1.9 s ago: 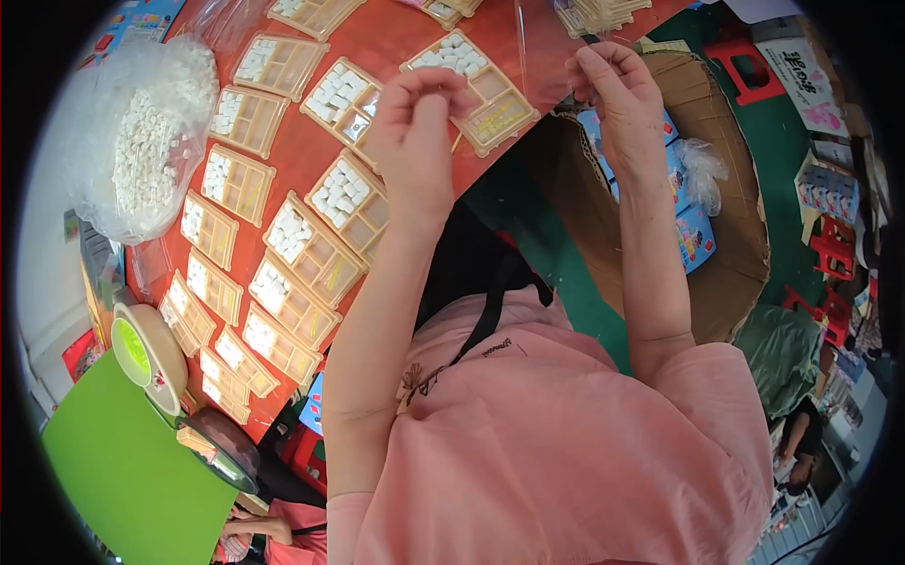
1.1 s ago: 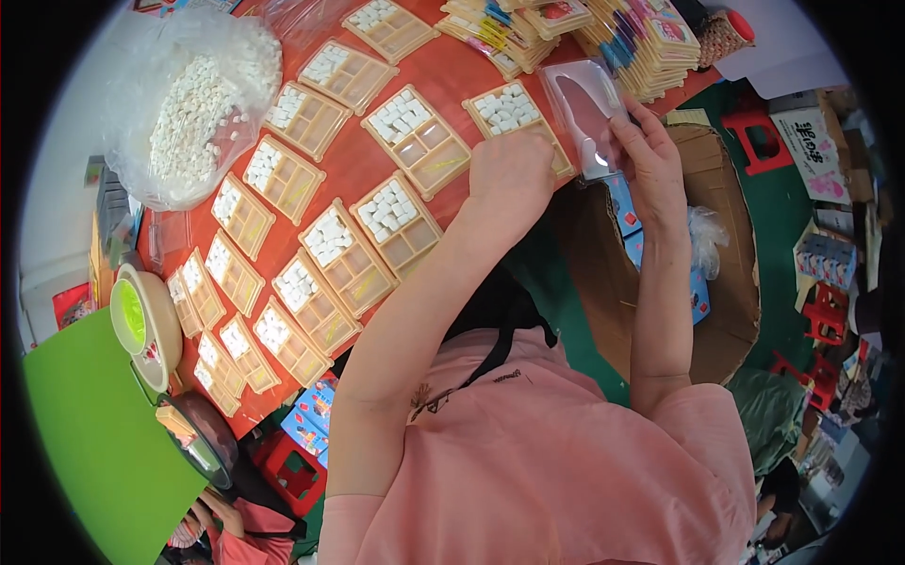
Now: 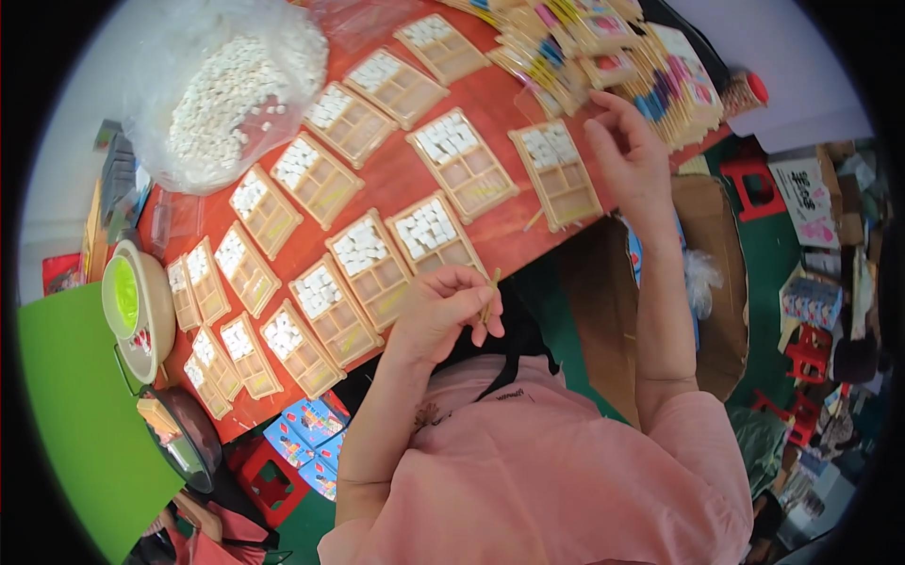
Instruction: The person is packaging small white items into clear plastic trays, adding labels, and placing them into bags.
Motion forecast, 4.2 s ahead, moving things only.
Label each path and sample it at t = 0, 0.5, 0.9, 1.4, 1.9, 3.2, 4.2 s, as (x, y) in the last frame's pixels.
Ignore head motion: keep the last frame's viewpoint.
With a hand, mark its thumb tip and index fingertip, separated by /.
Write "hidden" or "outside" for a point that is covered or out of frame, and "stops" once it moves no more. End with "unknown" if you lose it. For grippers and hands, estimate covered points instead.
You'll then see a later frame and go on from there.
clear plastic tray lid: (560, 102) (354, 25) (356, 29) hidden hidden hidden hidden
small yellow-green plastic stick: (491, 292) (416, 307) (362, 318) (371, 295) (345, 287) (345, 187) hidden
left hand: (483, 289)/(484, 289) (394, 315)/(387, 303) (354, 306)/(346, 289) (374, 294)/(370, 285) (344, 283)/(342, 267) (367, 173)/(373, 171) (341, 184)/(343, 189)
right hand: (591, 124)/(592, 98) (393, 22)/(372, 13) (378, 13)/(373, 5) (355, 145)/(364, 109) (351, 149)/(364, 103) (348, 153)/(372, 124) (373, 141)/(381, 126)

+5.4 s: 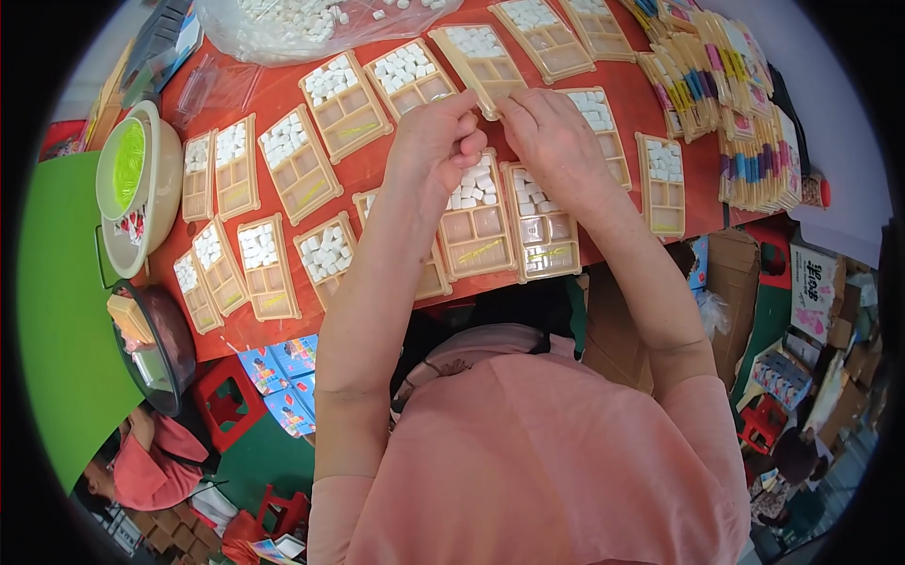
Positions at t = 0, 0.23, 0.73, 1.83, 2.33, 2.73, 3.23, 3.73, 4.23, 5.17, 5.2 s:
beige compartment tray with white pieces: (484, 68) (488, 66) (485, 72) (484, 74) (480, 73) (478, 72) (475, 73) (467, 82) stops
clear plastic tray lid: (484, 66) (489, 65) (485, 71) (484, 72) (479, 72) (478, 71) (475, 72) (467, 81) (471, 72) stops
left hand: (473, 95)/(465, 109) (472, 93)/(468, 107) (486, 118)/(481, 127) (424, 62)/(419, 83) (421, 67)/(421, 76) (421, 66)/(422, 78) (419, 63)/(412, 80) (433, 68)/(429, 70) (409, 73)/(411, 92) (414, 72)/(418, 83) (414, 71)/(420, 82)
right hand: (517, 130)/(505, 100) (520, 130)/(505, 103) (496, 99)/(514, 73) (498, 99)/(501, 67) (499, 100)/(500, 71) (499, 101)/(499, 72) (499, 107)/(498, 73) (492, 117)/(488, 82) (492, 104)/(491, 72) (490, 98)/(486, 80) (490, 97)/(487, 80)

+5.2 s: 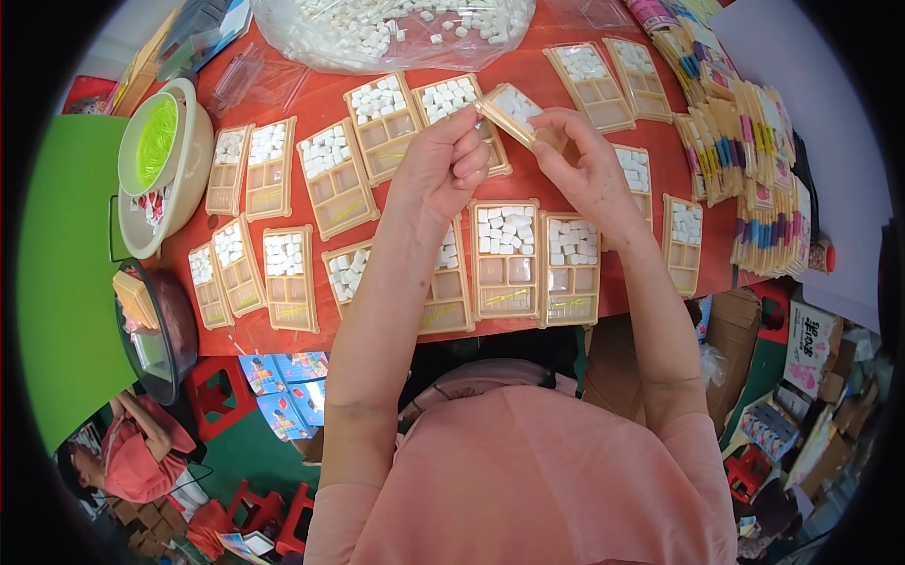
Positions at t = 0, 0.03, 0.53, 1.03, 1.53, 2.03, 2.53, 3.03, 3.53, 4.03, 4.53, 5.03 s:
beige compartment tray with white pieces: (520, 120) (520, 120) (522, 121) (523, 120) (526, 134) (530, 127) (527, 133) (526, 135) (523, 131) (522, 132) (536, 138) (527, 153)
clear plastic tray lid: (522, 117) (521, 118) (522, 118) (522, 117) (523, 128) (526, 119) (524, 124) (520, 123) (517, 121) (517, 122) (530, 128) (524, 139)
left hand: (470, 106)/(472, 118) (470, 106)/(474, 118) (484, 113)/(486, 116) (488, 119)/(484, 123) (472, 107)/(460, 117) (487, 112)/(475, 126) (532, 157)/(526, 169) (514, 146)/(506, 159) (504, 142)/(496, 155) (502, 138)/(490, 151) (530, 169)/(523, 173) (505, 171)/(503, 182)
right hand: (540, 146)/(537, 126) (540, 146)/(538, 127) (540, 144)/(537, 127) (541, 144)/(538, 126) (541, 180)/(552, 144) (565, 173)/(567, 156) (559, 181)/(553, 162) (564, 179)/(563, 162) (553, 179)/(550, 157) (557, 175)/(554, 161) (523, 153)/(565, 106) (532, 196)/(566, 121)

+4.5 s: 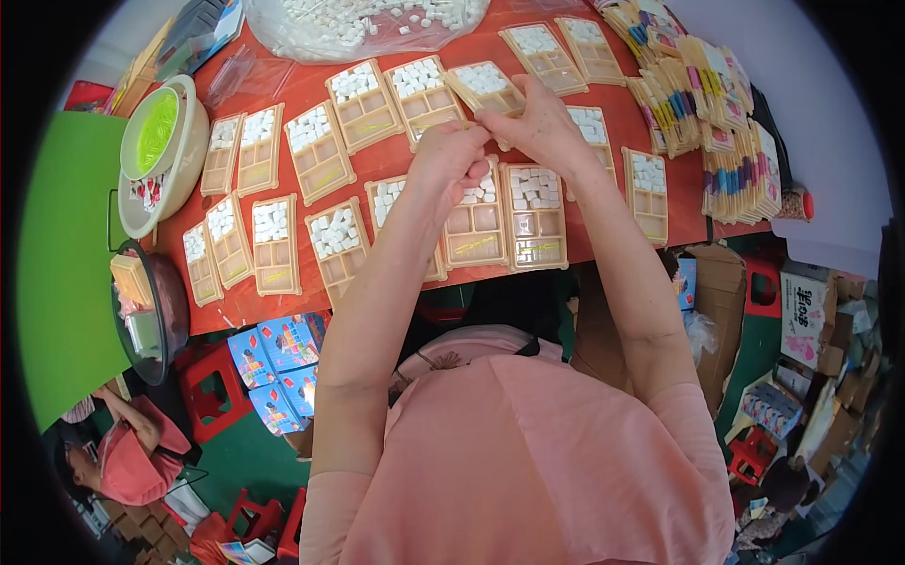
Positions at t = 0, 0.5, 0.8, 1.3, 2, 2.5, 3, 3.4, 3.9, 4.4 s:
beige compartment tray with white pieces: (488, 97) (473, 99) (442, 195) (454, 276) (453, 281) (470, 255) (487, 85) (501, 70) stops
clear plastic tray lid: (488, 96) (477, 99) (447, 192) (454, 273) (452, 277) (471, 246) (490, 85) (519, 77) (594, 133) outside
left hand: (490, 131)/(484, 136) (461, 126)/(462, 138) (441, 196)/(445, 188) (444, 281)/(449, 260) (443, 286)/(445, 267) (463, 245)/(463, 240) (488, 65)/(465, 73) (451, 55)/(457, 62) (521, 98)/(516, 86) (434, 173)/(429, 154)
right hand: (482, 118)/(521, 78) (489, 148)/(514, 81) (495, 184)/(493, 152) (476, 250)/(468, 223) (481, 276)/(480, 247) (495, 231)/(498, 212) (506, 58)/(508, 60) (542, 49)/(538, 50) (621, 102)/(618, 96) outside

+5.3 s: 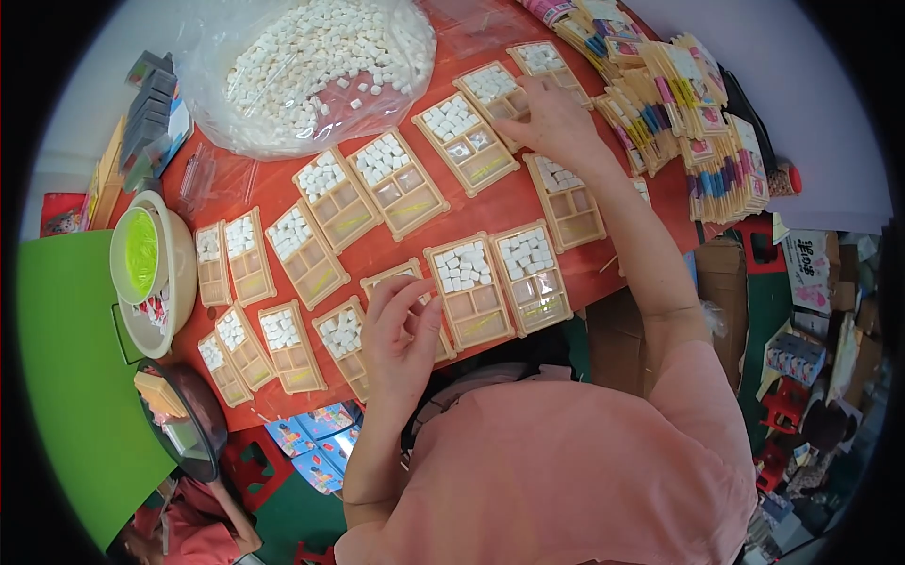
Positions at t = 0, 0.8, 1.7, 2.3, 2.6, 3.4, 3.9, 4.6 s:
clear plastic tray lid: (501, 102) (459, 10) hidden hidden hidden hidden hidden hidden
left hand: (432, 304)/(429, 285) (395, 329)/(392, 315) (395, 325)/(393, 311) (398, 332)/(397, 319) (398, 335)/(396, 322) (329, 369)/(323, 359) (162, 304)/(157, 302) (147, 262)/(125, 258)
right hand: (501, 122)/(521, 83) (483, 27)/outside (544, 70)/(556, 52) (547, 92)/(567, 63) (555, 78)/(578, 46) (463, 81)/(458, 59) (378, 339)/(360, 321) (457, 389)/(450, 372)

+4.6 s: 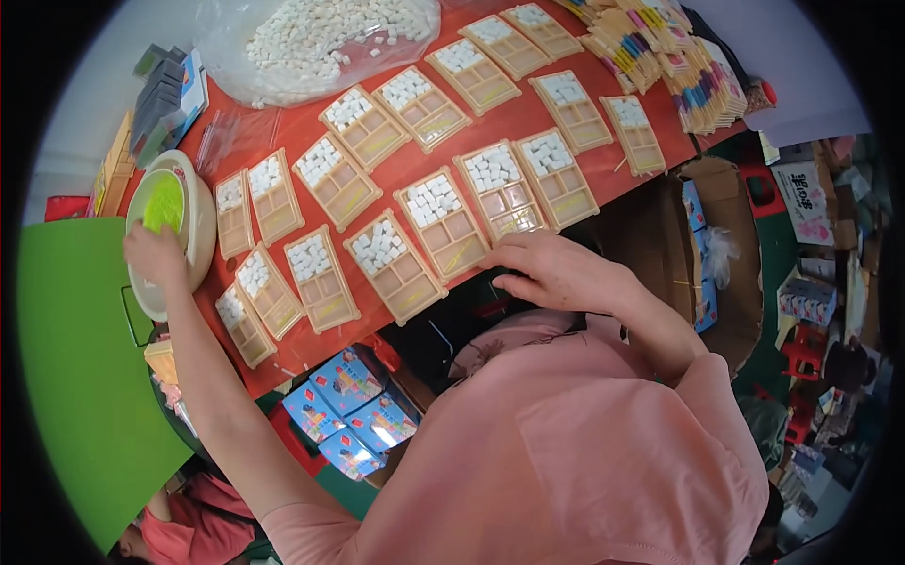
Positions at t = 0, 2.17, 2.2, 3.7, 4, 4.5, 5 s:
bunch of yellow-green plastic sticks: hidden (426, 194) (452, 190) (500, 139) (503, 144) (282, 190) (148, 253)
left hand: (164, 225)/(140, 225) (382, 185)/(388, 176) (424, 194)/(429, 185) (498, 128)/(502, 124) (501, 130)/(504, 124) (299, 191)/(305, 180) (148, 257)/(140, 264)
right hand: (503, 286)/(493, 270) (487, 178)/(473, 174) (484, 179)/(468, 177) (544, 91)/(538, 92) (540, 89)/(537, 88) (549, 73)/(540, 68) (528, 124)/(518, 121)

